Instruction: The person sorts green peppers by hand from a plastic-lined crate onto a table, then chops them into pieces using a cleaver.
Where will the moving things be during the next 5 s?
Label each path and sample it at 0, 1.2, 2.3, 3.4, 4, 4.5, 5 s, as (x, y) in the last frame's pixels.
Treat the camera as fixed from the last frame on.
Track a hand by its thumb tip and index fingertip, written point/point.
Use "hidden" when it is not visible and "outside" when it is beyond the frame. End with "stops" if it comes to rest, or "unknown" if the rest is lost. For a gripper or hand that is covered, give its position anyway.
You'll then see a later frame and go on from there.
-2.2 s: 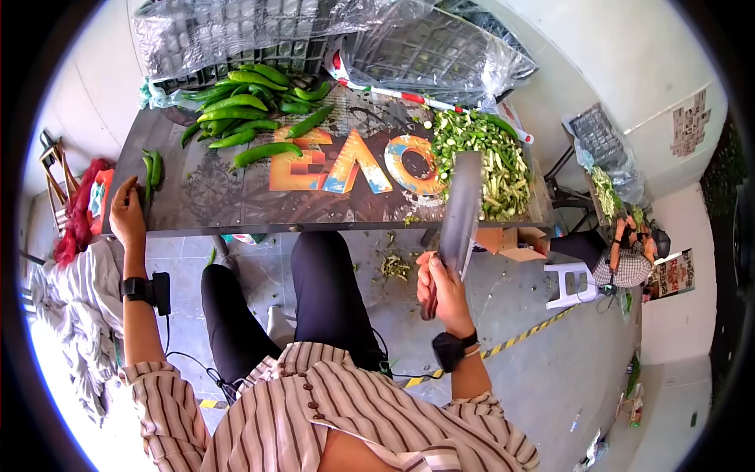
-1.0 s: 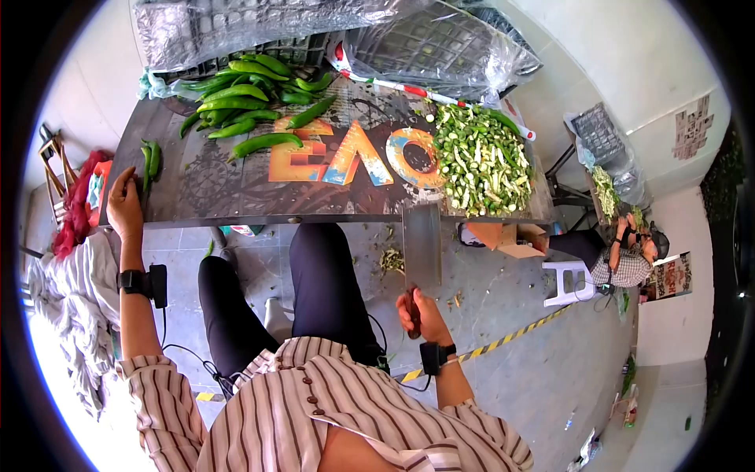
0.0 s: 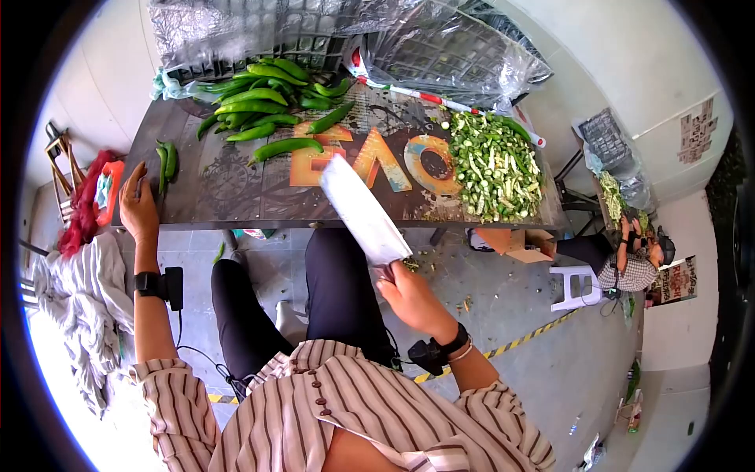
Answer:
steel cleaver with wooden handle: (367, 219) (407, 191) (485, 194) (551, 158) (465, 148) (462, 163) (450, 176)
right hand: (381, 284)/(388, 273) (410, 251)/(414, 251) (488, 237)/(496, 238) (532, 187)/(529, 201) (471, 184)/(473, 189) (466, 209)/(471, 214) (454, 222)/(464, 225)

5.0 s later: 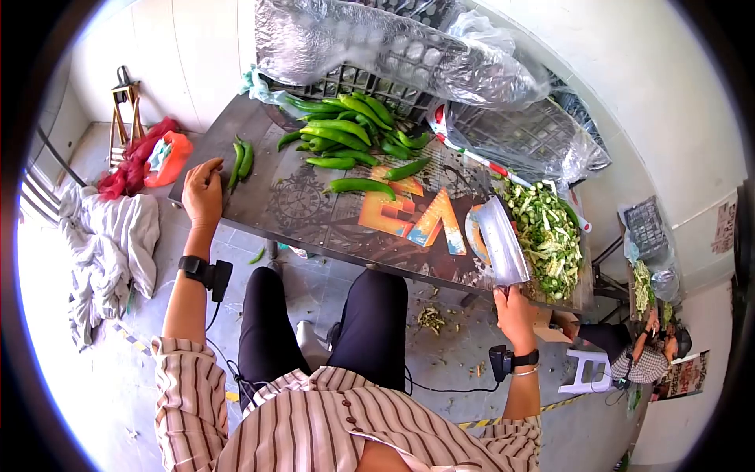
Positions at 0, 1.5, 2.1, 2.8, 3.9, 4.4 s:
steel cleaver with wooden handle: (501, 248) (502, 248) (501, 249) (531, 252) (456, 236) (449, 233)
long green pepper: (361, 185) (361, 185) (361, 185) (372, 206) (405, 229) (404, 229)
right hand: (495, 292)/(503, 296) (494, 292)/(505, 296) (494, 292)/(505, 294) (510, 301)/(508, 302) (459, 265)/(433, 276) (454, 259)/(427, 274)

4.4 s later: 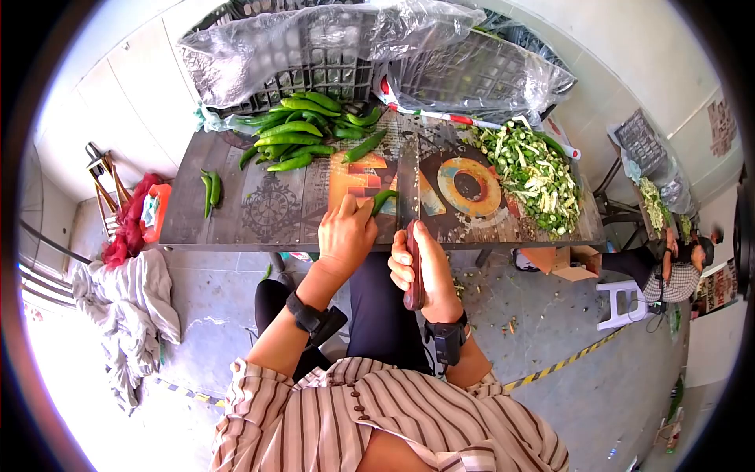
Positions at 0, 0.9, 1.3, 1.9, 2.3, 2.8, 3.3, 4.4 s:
steel cleaver with wooden handle: (409, 195) (403, 179) (403, 175) (403, 191) (404, 190) (402, 182) (402, 171) (445, 201)
right hand: (422, 219)/(399, 241) (413, 204)/(391, 222) (411, 200)/(389, 219) (411, 218)/(391, 238) (411, 218)/(392, 238) (412, 207)/(394, 229) (413, 194)/(393, 217) (452, 239)/(433, 258)

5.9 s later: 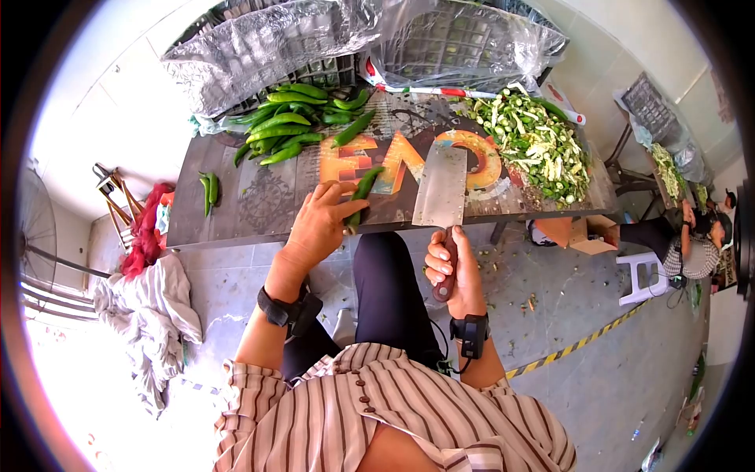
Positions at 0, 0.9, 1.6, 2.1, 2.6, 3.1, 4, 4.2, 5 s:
steel cleaver with wooden handle: (441, 192) (445, 167) (410, 160) (406, 164) (415, 167) (415, 165) (400, 160) stops
long green pepper: (360, 197) (374, 204) stops
left hand: (340, 215)/(364, 202) (388, 214)/(394, 199) stops
right hand: (457, 227)/(438, 241) (458, 219)/(443, 212) (422, 219)/(417, 202) (419, 224)/(416, 208) (421, 228)/(420, 213) (418, 227)/(417, 210) (412, 215)/(413, 202) (410, 217)/(410, 207) (416, 213)/(413, 211)

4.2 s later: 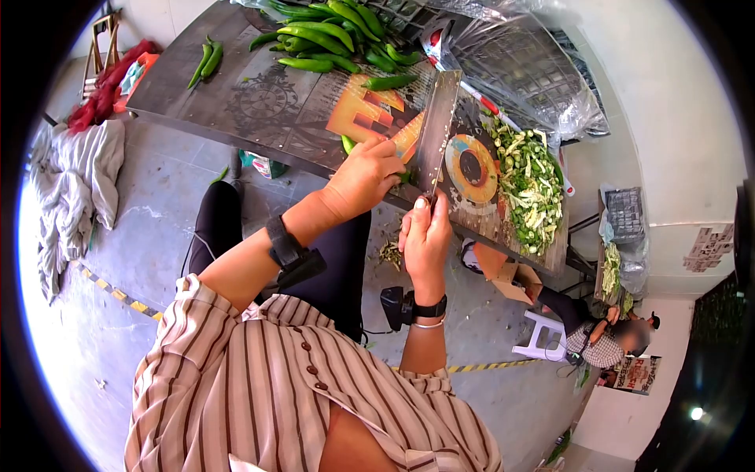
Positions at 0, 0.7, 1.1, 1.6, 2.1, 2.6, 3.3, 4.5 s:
steel cleaver with wooden handle: (435, 142) (438, 146) (434, 140) (433, 138) (427, 136) (450, 184) (471, 201) (453, 185)
left hand: (395, 181)/(401, 171) (395, 180)/(402, 171) (396, 178)/(402, 169) (396, 180)/(403, 171) (397, 179)/(406, 171) (396, 181)/(405, 173) (394, 175)/(412, 156) (341, 119)/(345, 80)
right hand: (418, 199)/(418, 188) (426, 198)/(418, 194) (425, 189)/(418, 194) (432, 186)/(424, 196) (433, 175)/(429, 190) (461, 227)/(455, 236) (473, 240)/(455, 248) (454, 224)/(431, 223)

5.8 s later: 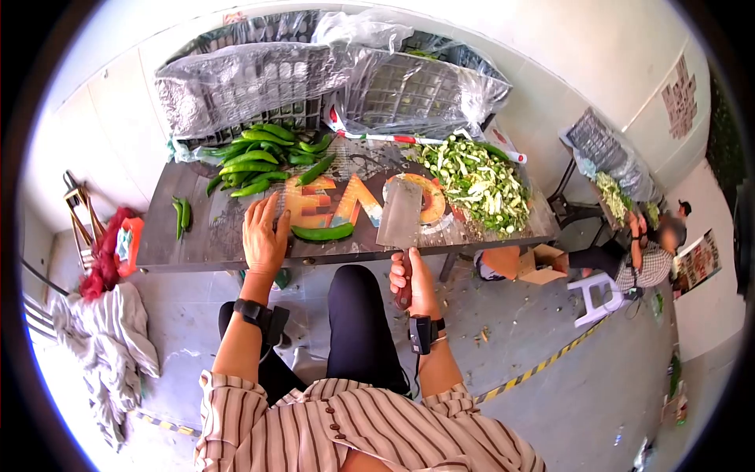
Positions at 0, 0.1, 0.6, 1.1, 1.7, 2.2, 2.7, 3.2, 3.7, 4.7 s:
steel cleaver with wooden handle: (400, 219) (401, 219) (399, 219) (399, 219) (398, 218) (398, 218) (402, 214) (338, 236) (358, 231) (386, 230)
long green pepper: (322, 234) (322, 234) (322, 234) (322, 234) (322, 234) (322, 234) (324, 234) (262, 220) (256, 230) (332, 228)
left hand: (285, 213)/(275, 194) (285, 213)/(275, 195) (286, 213)/(274, 194) (285, 213)/(273, 196) (284, 210)/(274, 194) (285, 215)/(277, 196) (324, 235)/(319, 213) (259, 226)/(254, 211) (254, 236)/(250, 223) (336, 228)/(342, 215)
right hand: (414, 248)/(397, 258) (413, 248)/(397, 258) (414, 248)/(396, 258) (414, 248)/(395, 257) (415, 246)/(396, 256) (414, 248)/(394, 258) (423, 244)/(406, 255) (364, 267)/(351, 283) (381, 261)/(367, 268) (412, 259)/(389, 269)

